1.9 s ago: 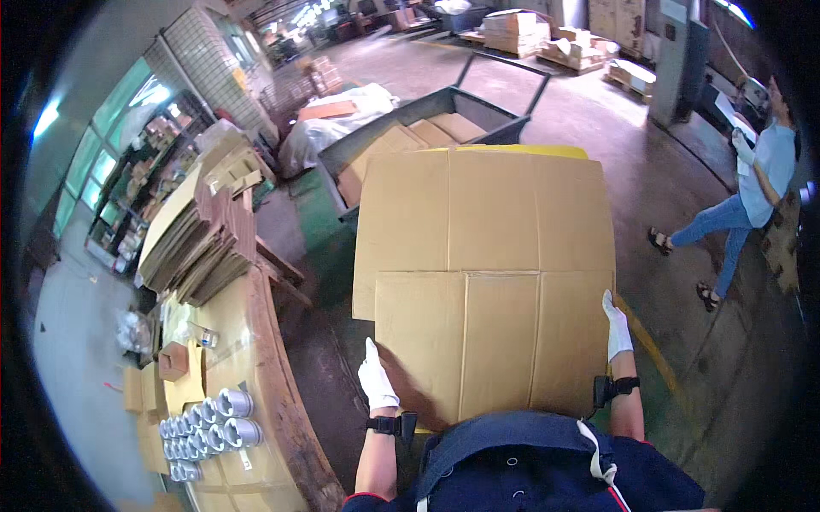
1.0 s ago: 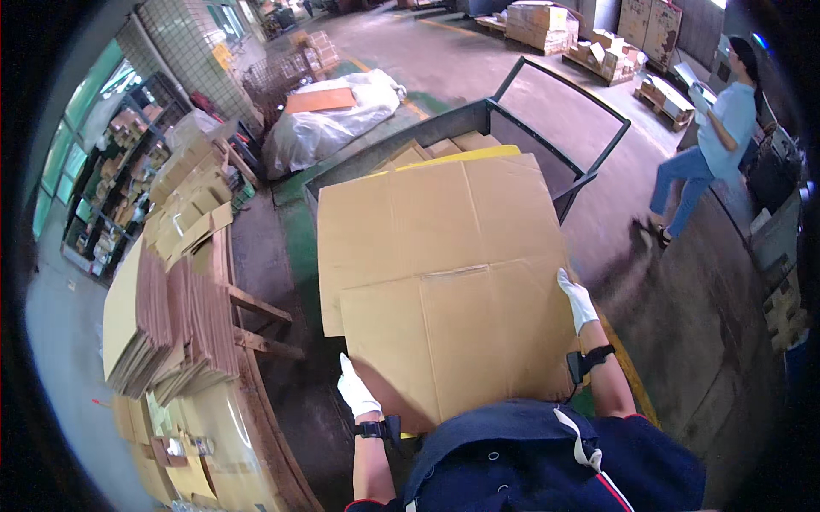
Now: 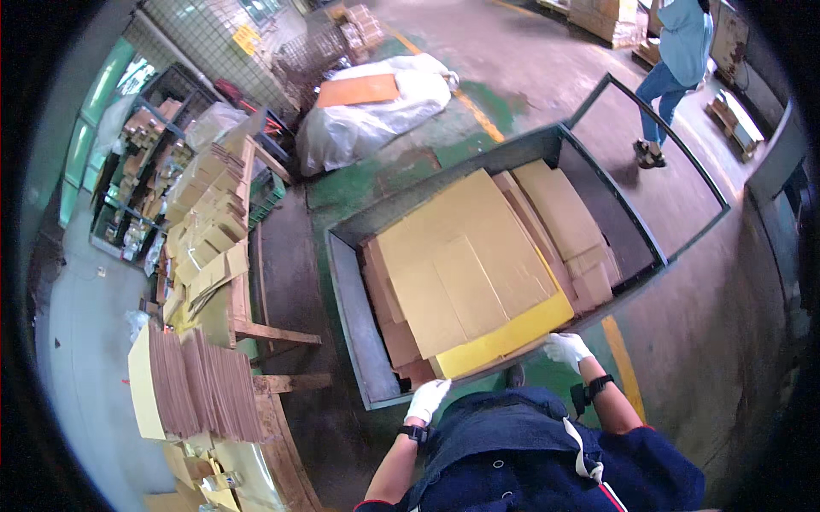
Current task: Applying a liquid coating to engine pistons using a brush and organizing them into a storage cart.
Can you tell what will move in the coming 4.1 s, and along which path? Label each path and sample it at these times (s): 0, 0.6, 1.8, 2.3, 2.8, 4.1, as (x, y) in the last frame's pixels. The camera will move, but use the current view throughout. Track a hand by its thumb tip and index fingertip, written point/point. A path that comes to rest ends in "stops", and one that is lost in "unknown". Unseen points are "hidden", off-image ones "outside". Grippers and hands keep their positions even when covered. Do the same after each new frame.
left hand: (447, 380)/(446, 386) (452, 379)/(450, 387) (407, 455)/(408, 453) (419, 455)/(424, 453) unknown
right hand: (550, 333)/(547, 341) (542, 368)/(536, 369) (586, 482)/(581, 480) (576, 479)/(573, 475) (579, 490)/(575, 489) outside

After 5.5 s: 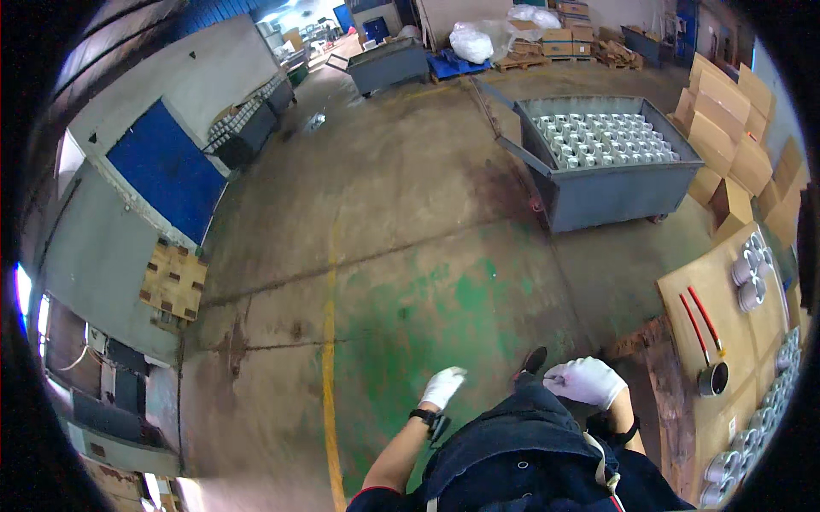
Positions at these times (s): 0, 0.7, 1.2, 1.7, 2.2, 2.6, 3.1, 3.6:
left hand: (461, 379)/(463, 375) (553, 273)/(550, 277) (571, 212)/(573, 216) (527, 214)/(524, 219) (519, 253)/(515, 258) (511, 241)/(507, 246) (511, 238)/(507, 244) (517, 243)/(512, 249)
right hand: (546, 385)/(551, 379) (586, 235)/(587, 239) (592, 171)/(595, 180) (584, 149)/(586, 155) (581, 149)/(580, 154) stops

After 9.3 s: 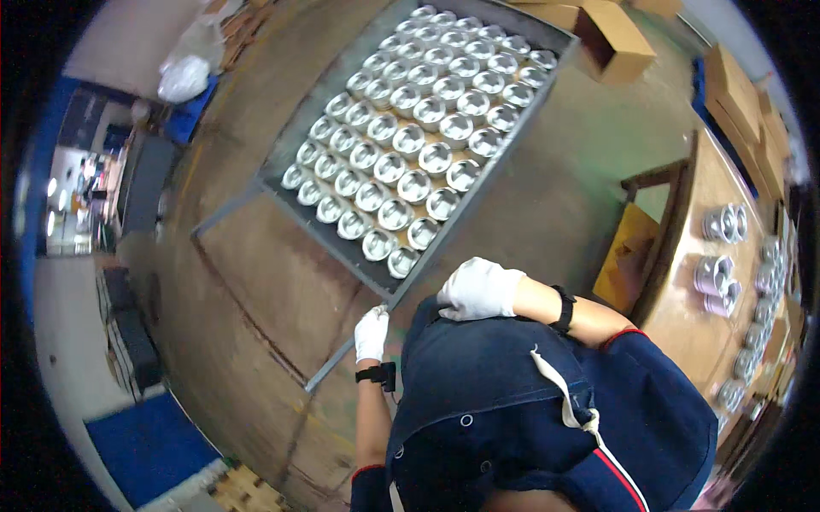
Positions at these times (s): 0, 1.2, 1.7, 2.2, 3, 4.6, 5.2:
left hand: (383, 315)/(383, 309) (422, 262)/(420, 268) (443, 229)/(444, 237) (456, 246)/(456, 249) (457, 250)/(456, 253) (474, 189)/(469, 190) (435, 220)/(433, 226)
right hand: (446, 313)/(452, 302) (426, 237)/(423, 231) (451, 207)/(450, 202) (451, 224)/(448, 218) (450, 238)/(446, 233) (497, 152)/(504, 151) (485, 130)/(489, 124)

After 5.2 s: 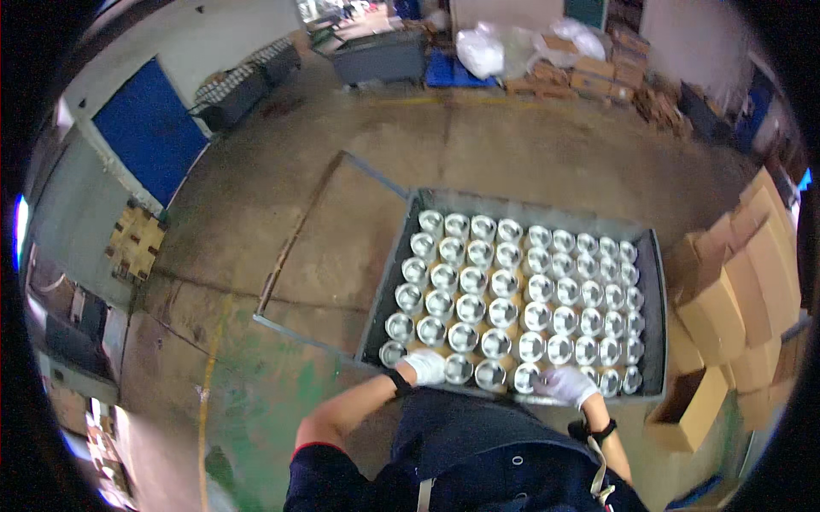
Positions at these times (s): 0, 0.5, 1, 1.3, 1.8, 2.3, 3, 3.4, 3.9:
silver engine piston: (463, 337) (463, 337) (463, 337) (463, 337) (463, 337) (458, 344) (454, 323) (429, 312) (518, 377)
silver engine piston: (457, 369) (457, 369) (457, 369) (457, 369) (457, 369) (455, 378) (455, 368) (424, 356) (476, 402)
silver engine piston: (496, 343) (496, 343) (496, 343) (496, 343) (496, 343) (494, 350) (502, 344) (547, 373) outside
silver engine piston: (489, 375) (489, 375) (489, 375) (489, 375) (489, 375) (480, 387) (490, 377) (502, 394) outside
left hand: (445, 374)/(440, 373) (466, 377)/(463, 375) (456, 411)/(453, 409) (451, 403)/(445, 404) (474, 364)/(467, 358) (470, 361)/(461, 352) (448, 355)/(454, 348) (415, 337)/(431, 324) (485, 380)/(508, 371)
right hand: (534, 389)/(544, 387) (513, 392)/(518, 392) (500, 409)/(508, 402) (497, 404)/(505, 403) (499, 376)/(501, 377) (484, 369)/(483, 366) (489, 358)/(499, 358) (514, 390)/(515, 379) outside

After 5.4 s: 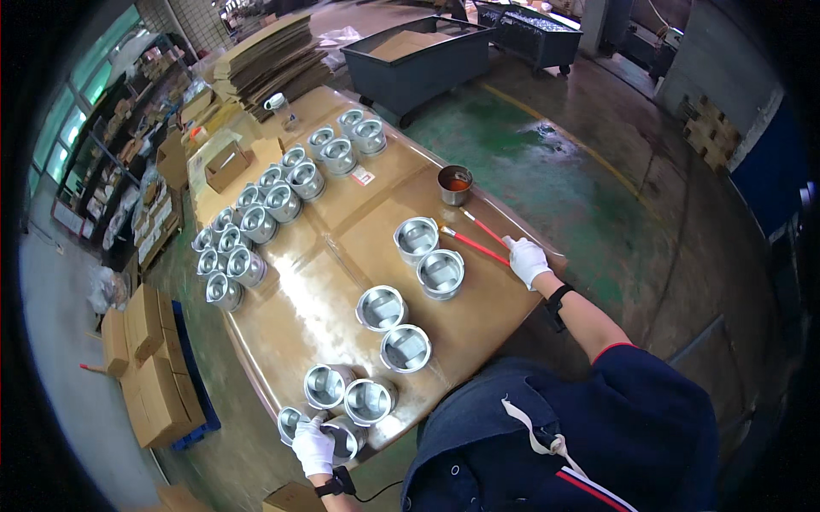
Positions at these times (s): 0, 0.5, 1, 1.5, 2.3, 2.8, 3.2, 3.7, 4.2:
silver engine piston: (341, 440) (337, 438) (333, 440) (337, 439) (229, 419) (168, 322) (283, 312) (290, 281) (337, 268)
thin red-handled brush: (488, 232) (509, 243) (539, 239) (535, 220) (543, 174) (567, 163) (532, 171) (514, 171) (525, 171)
left hand: (324, 433)/(323, 418) (319, 429)/(317, 418) (319, 436)/(308, 418) (371, 437)/(338, 433) (342, 407)/(326, 401) (300, 344)/(292, 334) (285, 321)/(284, 308) (277, 308)/(278, 291) (327, 272)/(316, 252)
right hand: (514, 251)/(508, 238) (512, 259)/(497, 254) (513, 240)/(516, 255) (495, 220)/(491, 238) (482, 189)/(476, 195) (514, 162)/(503, 183) (477, 203)/(474, 188) (459, 191)/(455, 207) (481, 177)/(474, 200)

